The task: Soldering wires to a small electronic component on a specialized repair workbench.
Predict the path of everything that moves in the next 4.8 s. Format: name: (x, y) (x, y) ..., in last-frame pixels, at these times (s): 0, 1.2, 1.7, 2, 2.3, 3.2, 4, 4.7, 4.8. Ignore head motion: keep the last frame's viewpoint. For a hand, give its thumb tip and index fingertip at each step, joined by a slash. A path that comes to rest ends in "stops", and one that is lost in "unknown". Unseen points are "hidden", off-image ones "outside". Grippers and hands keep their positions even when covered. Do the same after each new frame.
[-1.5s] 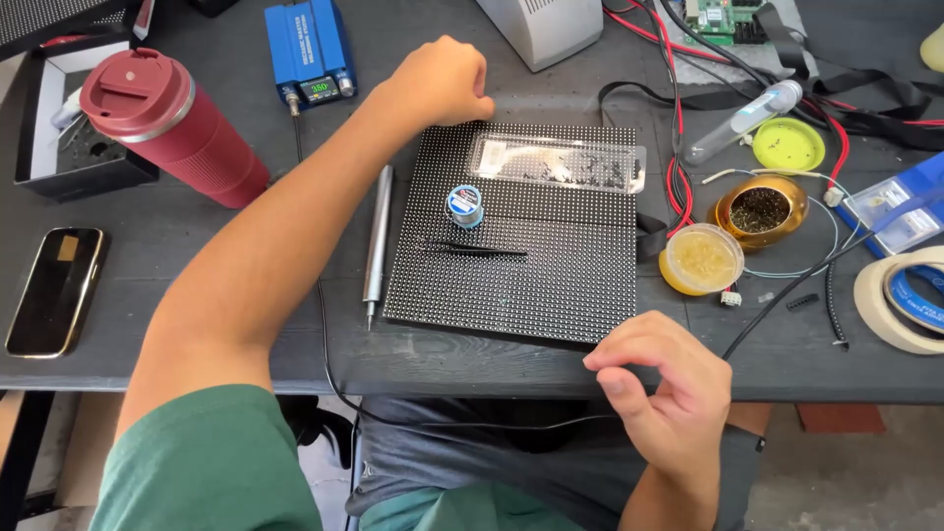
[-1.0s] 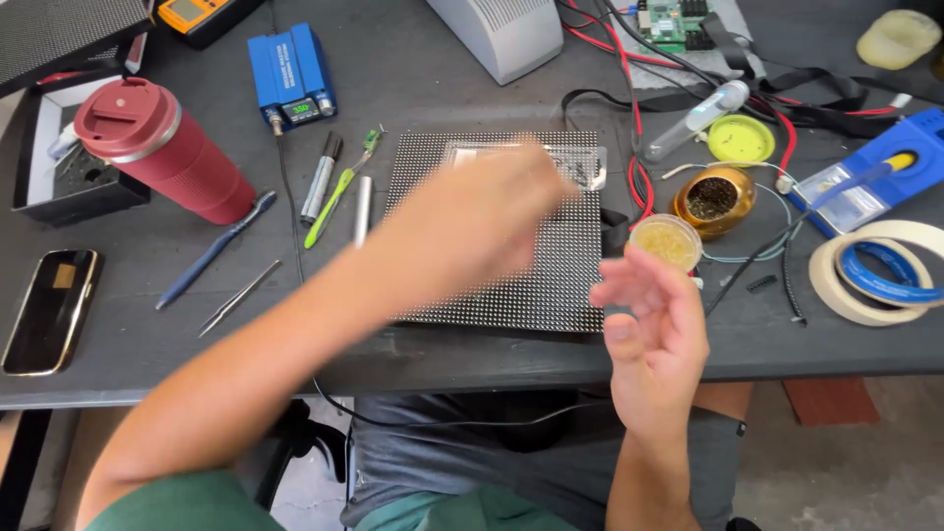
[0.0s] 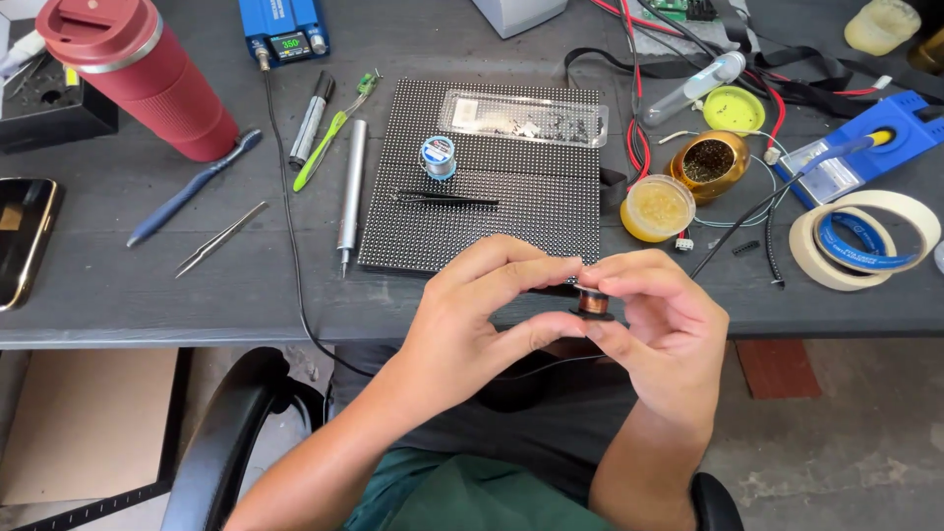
small copper wire spool with white label: (593, 302) (569, 297) (553, 296) (543, 302) (540, 308) (516, 315) (495, 283) (481, 257) (479, 251)
left hand: (574, 329)/(572, 267) (524, 305)/(533, 302) (500, 300)/(494, 296) (463, 303)/(453, 299) (486, 335)/(468, 280) (485, 329)/(475, 322) (467, 325)/(425, 289) (473, 252)/(458, 236) (478, 251)/(458, 233)
right hand: (589, 324)/(605, 287) (557, 312)/(575, 281) (535, 313)/(566, 284) (528, 313)/(543, 297) (523, 313)/(539, 311) (499, 319)/(511, 319) (481, 270)/(485, 275) (522, 257)/(525, 262) (555, 257)/(576, 257)

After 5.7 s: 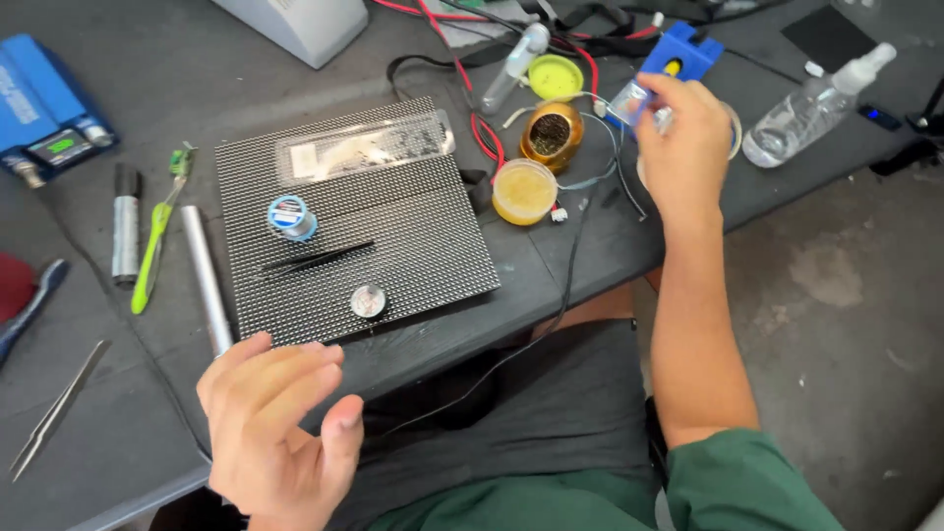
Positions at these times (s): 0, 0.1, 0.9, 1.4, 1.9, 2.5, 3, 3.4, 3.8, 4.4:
blue and yellow soldering iron: (668, 72) (674, 94) (255, 388) (194, 397) (232, 423) (323, 383) (367, 433) (346, 426) (354, 447) (371, 449)
light blue spool of solder: (292, 218) (292, 218) (292, 218) (292, 218) (308, 253) (376, 370) (415, 406) (408, 396) (413, 397) (417, 402)
left hand: (345, 400)/(330, 380) (346, 413)/(332, 390) (224, 499)/(236, 453) (150, 440)/(158, 420) (204, 464)/(137, 457) (289, 410)/(271, 413) (348, 435)/(339, 429) (353, 414)/(343, 401) (350, 425)/(342, 411) (352, 419)/(352, 431)
right hand: (640, 102)/(640, 79) (666, 89)/(661, 75) (428, 378)/(426, 361) (264, 246)/(203, 211) (248, 290)/(227, 245) (332, 434)/(351, 365) (366, 436)/(406, 392) (379, 423)/(400, 375) (393, 416)/(391, 373) (397, 410)/(402, 387)

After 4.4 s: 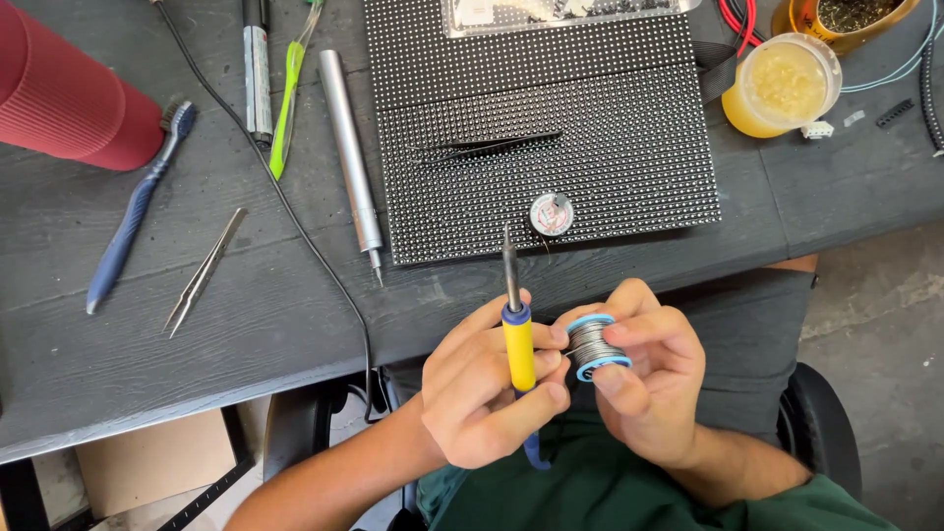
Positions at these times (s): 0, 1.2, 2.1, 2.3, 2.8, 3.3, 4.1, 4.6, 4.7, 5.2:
blue and yellow soldering iron: (522, 381) (376, 260) (397, 237) (399, 234) (404, 234) stops
light blue spool of solder: (597, 348) (619, 280) (603, 284) stops
left hand: (556, 372)/(558, 389) (339, 269)/(380, 244) (395, 234)/(394, 231) (397, 232)/(397, 229) (400, 232)/(404, 229) stops
right hand: (603, 368)/(611, 341) (601, 290)/(634, 278) (580, 289)/(600, 271) stops

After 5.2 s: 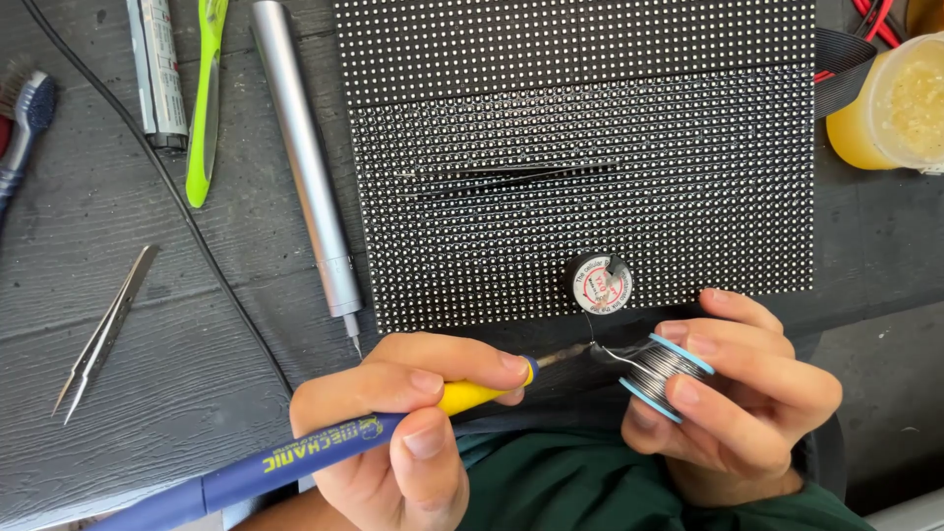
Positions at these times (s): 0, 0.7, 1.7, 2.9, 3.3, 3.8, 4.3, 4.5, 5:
blue and yellow soldering iron: (419, 406) (412, 419) (402, 419) (405, 418) (391, 432) (381, 445) (374, 453) (375, 450) (396, 437)
light blue spool of solder: (665, 378) (767, 362) (662, 372) (678, 375) (841, 176) (706, 87) (731, 79) stops
black curved tweezers: (518, 178) (518, 178) (518, 178) (518, 178) (518, 178) (518, 178) (518, 178) (510, 175) (835, 355)
left hand: (417, 414)/(412, 394) (413, 423)/(415, 403) (404, 425)/(407, 401) (408, 423)/(404, 399) (396, 434)/(398, 411) (396, 439)/(389, 427) (383, 449)/(377, 429) (388, 450)/(381, 431) (413, 429)/(406, 418)
right hand: (646, 402)/(680, 389) (793, 430)/(819, 372) (654, 410)/(683, 385) (669, 419)/(699, 389) (901, 206)/(890, 151) (703, 62)/(695, 52) (513, 208)/(537, 170) (518, 193)/(527, 187) (864, 407)/(884, 368)

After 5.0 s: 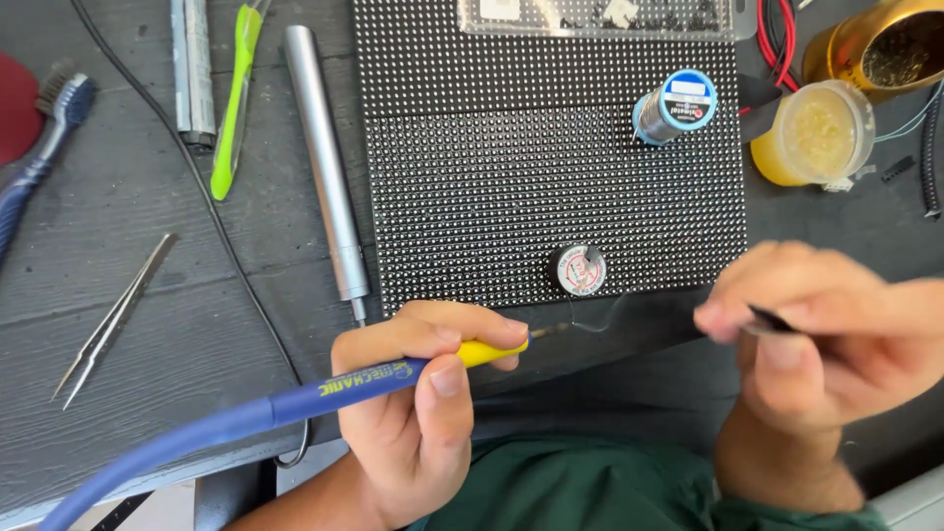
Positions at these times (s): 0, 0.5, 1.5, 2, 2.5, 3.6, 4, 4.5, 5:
blue and yellow soldering iron: (431, 366) (455, 356) stops
black curved tweezers: (770, 320) (767, 347) (660, 337) (637, 326) stops
left hand: (445, 359)/(439, 351) (463, 353)/(455, 341) (466, 350)/(464, 332) (461, 349)/(456, 336) stops
right hand: (788, 339)/(801, 309) (740, 362)/(791, 318) (651, 351)/(661, 324) (636, 328)/(625, 320) stops

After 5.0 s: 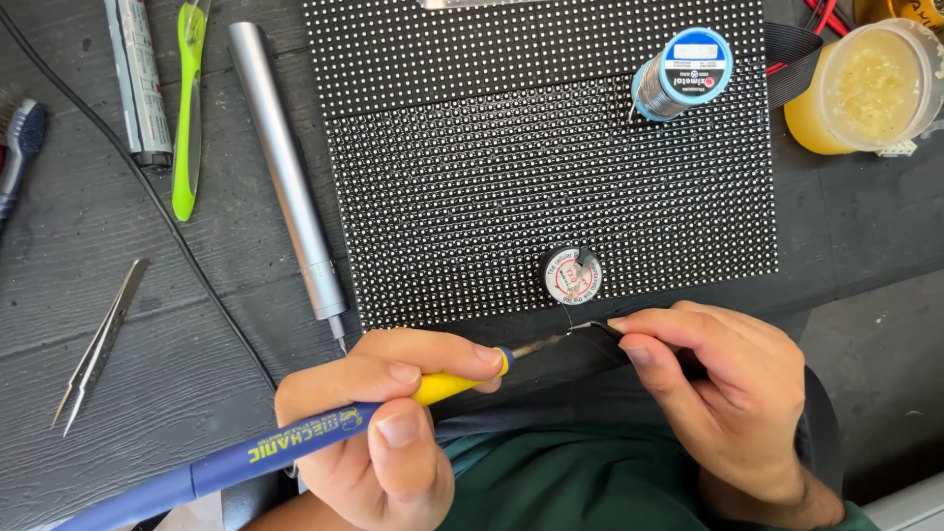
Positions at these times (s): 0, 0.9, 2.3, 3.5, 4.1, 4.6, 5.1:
blue and yellow soldering iron: (392, 403) (394, 399) (389, 403) (380, 460) outside outside outside
black curved tweezers: (631, 336) (629, 336) (631, 334) (649, 346) outside outside hidden
left hand: (388, 400)/(391, 381) (391, 400)/(394, 382) (388, 403)/(392, 383) (375, 476)/(381, 430) outside unknown
right hand: (631, 337)/(623, 329) (632, 335)/(620, 327) (633, 335)/(620, 326) (650, 354)/(631, 333) outside outside outside

